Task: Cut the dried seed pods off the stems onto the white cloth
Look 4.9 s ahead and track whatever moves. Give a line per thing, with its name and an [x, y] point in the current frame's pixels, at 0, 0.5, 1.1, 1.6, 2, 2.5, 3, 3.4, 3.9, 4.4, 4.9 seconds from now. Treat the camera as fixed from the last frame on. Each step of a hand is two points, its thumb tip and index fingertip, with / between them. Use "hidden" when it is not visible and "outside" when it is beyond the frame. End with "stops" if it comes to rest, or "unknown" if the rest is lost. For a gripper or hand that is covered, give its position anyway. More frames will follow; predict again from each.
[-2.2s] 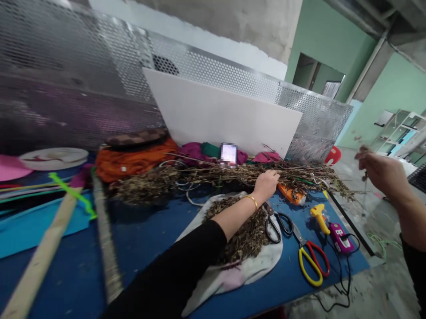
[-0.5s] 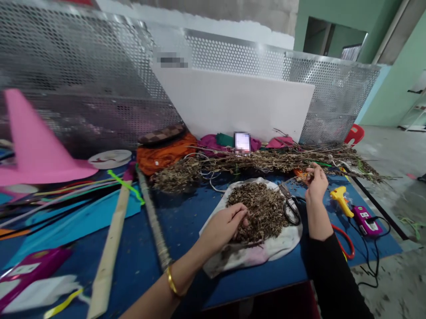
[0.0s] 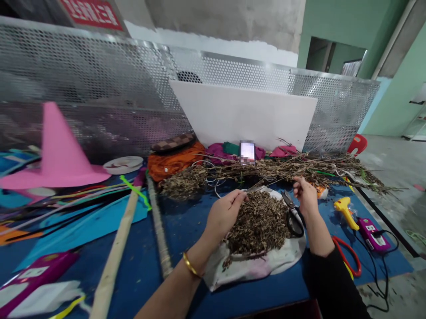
black-handled scissors: [293, 214] [293, 214] [293, 214] [293, 214] [293, 214] [293, 214] [293, 214] [293, 214] [293, 214] [293, 214] [284, 214]
thin dried stem with seed pods: [261, 185] [260, 200] [254, 202] [258, 203] [256, 202] [252, 202] stops
left hand: [244, 194]/[246, 203] [253, 206]/[254, 207] [250, 208]/[247, 213] [249, 204]/[257, 192] [248, 208]/[253, 206] [250, 206]/[250, 207] [249, 207]/[251, 208] [249, 207]/[250, 209] stops
right hand: [302, 177]/[296, 179] [277, 187]/[274, 193] [269, 197]/[266, 201] [265, 204]/[265, 213] [266, 204]/[264, 212] [317, 190]/[315, 190] [311, 199]/[305, 197] [296, 207]/[298, 203] [341, 194]/[341, 193] [381, 197]/[380, 200] [301, 220]/[303, 208]

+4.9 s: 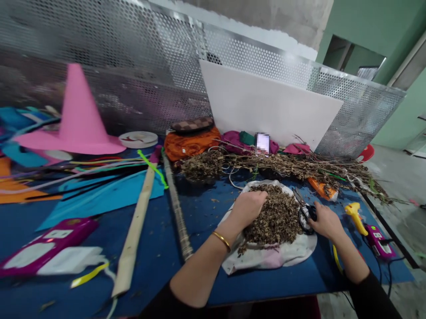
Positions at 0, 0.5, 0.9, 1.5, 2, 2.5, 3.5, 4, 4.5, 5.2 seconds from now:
black-handled scissors: [305, 211] [312, 197] [296, 193] [295, 192] [291, 191] [284, 202] [283, 206] stops
thin dried stem with seed pods: [266, 196] [264, 193] [267, 202] [275, 202] [265, 194] [259, 194] [261, 202] [261, 204] [261, 204] [237, 236]
left hand: [263, 199]/[262, 202] [263, 197]/[262, 199] [265, 203]/[264, 206] [276, 206]/[276, 203] [264, 195]/[268, 193] [260, 191]/[262, 193] [264, 198]/[260, 209] stops
right hand: [310, 219]/[312, 207] [310, 206]/[310, 196] [285, 198]/[291, 189] [284, 202]/[289, 194] [286, 203]/[289, 190] [280, 213]/[280, 200] [285, 215]/[282, 211] stops

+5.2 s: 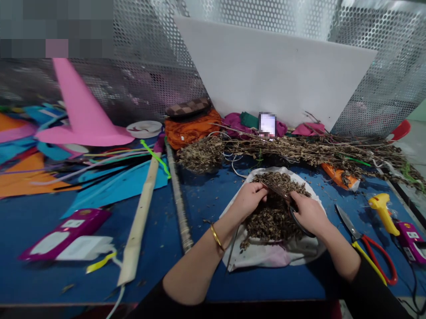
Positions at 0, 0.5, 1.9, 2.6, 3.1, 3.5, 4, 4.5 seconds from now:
left hand: [271, 190]/[265, 200] [271, 189]/[264, 200] [270, 189]/[264, 199] [271, 190]/[266, 200] [271, 190]/[267, 199] [271, 189]/[265, 200] [273, 191]/[266, 202] [269, 189]/[272, 191]

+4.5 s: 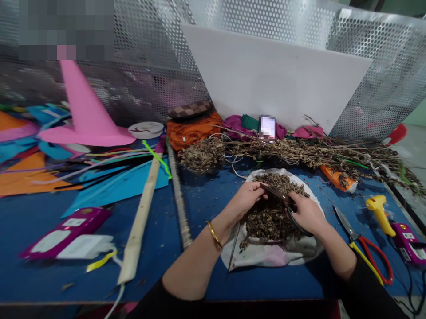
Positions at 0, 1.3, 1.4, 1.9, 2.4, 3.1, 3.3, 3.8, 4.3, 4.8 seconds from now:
thin dried stem with seed pods: [239, 229] [263, 192] [263, 191] [264, 192] [264, 193] [265, 193] [262, 189] [263, 192] stops
left hand: [269, 190]/[271, 192] [268, 192]/[265, 199] [268, 192]/[265, 199] [269, 193]/[265, 200] [270, 195]/[265, 201] [271, 193]/[264, 201] [266, 192]/[265, 195] [269, 195]/[271, 196] [269, 193]/[267, 198] [271, 193]/[268, 200]

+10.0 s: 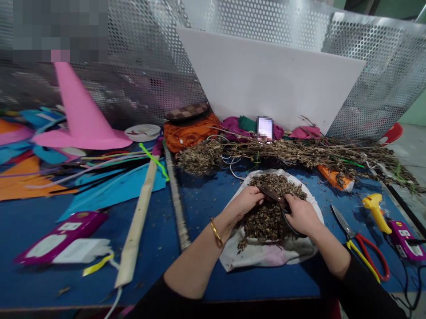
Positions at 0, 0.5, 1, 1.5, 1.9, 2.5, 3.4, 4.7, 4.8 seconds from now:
left hand: [269, 196]/[265, 203] [269, 196]/[264, 202] [269, 195]/[265, 202] [263, 194]/[267, 192] [265, 194]/[266, 195] [266, 194]/[267, 198] [270, 195]/[268, 201] unknown

